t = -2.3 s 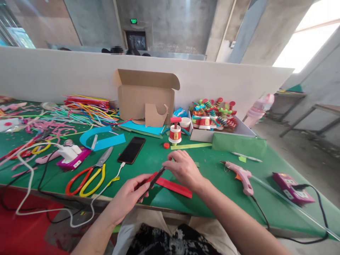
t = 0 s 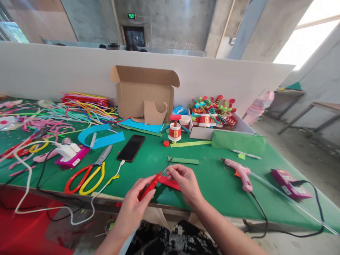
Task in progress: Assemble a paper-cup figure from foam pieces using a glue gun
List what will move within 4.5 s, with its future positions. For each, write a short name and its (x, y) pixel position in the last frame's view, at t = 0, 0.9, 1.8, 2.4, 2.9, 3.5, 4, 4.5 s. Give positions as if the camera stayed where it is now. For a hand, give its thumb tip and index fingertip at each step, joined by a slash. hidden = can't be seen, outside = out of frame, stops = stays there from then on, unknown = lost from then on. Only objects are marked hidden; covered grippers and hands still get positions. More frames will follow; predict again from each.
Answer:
red utility knife: (154, 182) (131, 182) (134, 185) (148, 184) (156, 185) (159, 186) (162, 187) (164, 187)
left hand: (156, 187)/(158, 177) (120, 192)/(128, 178) (121, 193)/(133, 183) (137, 187)/(147, 182) (145, 188)/(155, 184) (146, 190)/(157, 185) (151, 191)/(161, 187) (151, 192)/(161, 187)
right hand: (167, 168)/(167, 171) (129, 242)/(131, 244) (183, 185)/(177, 184) (183, 187)/(175, 187) (182, 187)/(176, 184) (183, 187)/(174, 184) (184, 186)/(174, 183) (190, 188)/(181, 186)

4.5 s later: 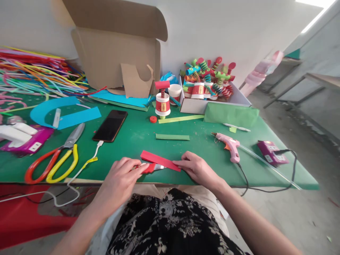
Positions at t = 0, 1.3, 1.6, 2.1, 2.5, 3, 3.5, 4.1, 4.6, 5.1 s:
red utility knife: (150, 168) (159, 174) (147, 177) (43, 146) (36, 155) stops
narrow red strip: (160, 161) (161, 162) (163, 162) (164, 161) (163, 161) (162, 160) (140, 136) (141, 135) (143, 136) (144, 137)
narrow red strip: hidden hidden hidden hidden hidden hidden (165, 158) (191, 125) stops
left hand: (138, 172)/(149, 166) (146, 176)/(158, 171) (130, 180)/(144, 172) (31, 151)/(30, 148) (136, 161)/(144, 157) (146, 154)/(149, 161) (121, 146)/(123, 145) (124, 146)/(125, 146) (124, 147)/(127, 147) (125, 147)/(127, 147)
right hand: (181, 165)/(171, 163) (180, 165)/(171, 166) (182, 164)/(172, 164) (176, 168)/(172, 156) (176, 166)/(172, 156) (178, 159)/(173, 154) (176, 164)/(175, 164) (177, 137)/(175, 136) (173, 138)/(173, 137) (173, 139)/(172, 136)

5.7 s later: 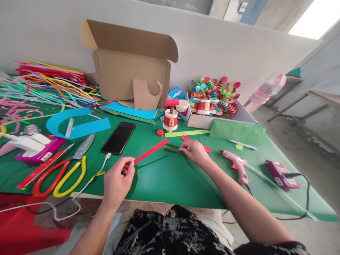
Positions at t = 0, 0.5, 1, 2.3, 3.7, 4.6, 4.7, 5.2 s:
narrow red strip: (151, 151) (150, 151) (165, 182) (179, 181) (173, 159) (164, 138) (166, 140) (167, 140)
narrow green strip: (176, 149) (180, 151) (180, 151) (180, 151) (180, 151) (182, 133) (179, 134) (180, 139)
narrow green strip: hidden (187, 138) (202, 142) stops
left hand: (133, 162)/(134, 163) (132, 162)/(135, 162) (156, 187)/(162, 183) (172, 195)/(177, 184) (174, 144)/(178, 152) (178, 126)/(172, 127) (182, 131)/(174, 133) (185, 135)/(175, 138)
right hand: (179, 149)/(180, 151) (190, 139)/(189, 141) (168, 191)/(164, 179) (195, 172)/(195, 174) (169, 159)/(165, 164) (186, 133)/(184, 139) (183, 136)/(181, 141) (177, 140)/(177, 146)

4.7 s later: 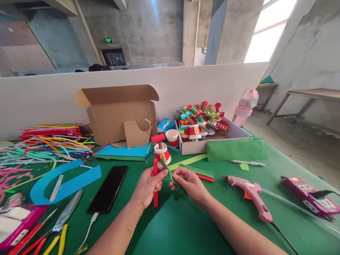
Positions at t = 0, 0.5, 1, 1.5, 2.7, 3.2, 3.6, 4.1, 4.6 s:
narrow red strip: (156, 183) (157, 183) (149, 179) (157, 185) (157, 187) (157, 189) (150, 183) (146, 182) (160, 193)
narrow green strip: (169, 172) (171, 178) (172, 176) (181, 169) (183, 164) (183, 167) (167, 182) (171, 192) (190, 183)
left hand: (170, 169)/(165, 171) (174, 173)/(167, 176) (165, 170)/(159, 176) (169, 170)/(166, 176) (171, 173)/(166, 178) (173, 173)/(170, 176) (168, 169)/(161, 176) (163, 168)/(161, 170) (170, 170)/(169, 173)
right hand: (172, 174)/(173, 179) (168, 180)/(171, 186) (177, 177)/(178, 184) (168, 177)/(166, 178) (197, 156)/(191, 162) (179, 170)/(182, 176) (168, 190)/(172, 197) (176, 181)/(173, 180) (179, 170)/(180, 176)

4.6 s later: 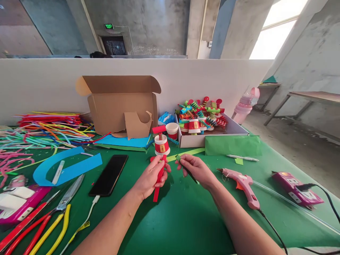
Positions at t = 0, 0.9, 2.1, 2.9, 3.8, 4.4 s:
narrow red strip: (159, 178) (164, 191) stops
narrow green strip: (188, 171) hidden (191, 184) stops
pink hot glue gun: (243, 181) (243, 181) (239, 174) (199, 177) (196, 177) (196, 178)
left hand: (169, 159)/(168, 162) (180, 174)/(174, 175) stops
right hand: (178, 158)/(178, 165) (192, 197)/(196, 207) (239, 181)/(225, 180) (199, 190)/(196, 187) (197, 189)/(193, 185) (196, 188)/(192, 185)

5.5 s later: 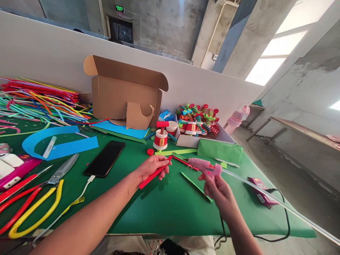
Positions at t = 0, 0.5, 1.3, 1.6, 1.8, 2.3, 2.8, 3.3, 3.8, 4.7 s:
narrow green strip: (196, 187) (196, 187) (186, 181) (185, 181) (185, 181) (173, 151) (174, 155) stops
pink hot glue gun: (206, 168) (232, 181) (231, 185) stops
left hand: (173, 161)/(170, 165) (172, 162)/(171, 165) (171, 162)/(170, 165) (171, 162)/(170, 165) (171, 162)/(170, 165) (167, 151)/(163, 154) (171, 156)/(165, 158) (172, 157)/(166, 157) (173, 158)/(168, 157) (174, 159)/(169, 159)
right hand: (207, 175)/(200, 179) (226, 184)/(237, 198) (189, 182)/(187, 183) (189, 181)/(186, 181) (188, 183)/(186, 182) (174, 150)/(172, 156) (168, 155)/(170, 159) stops

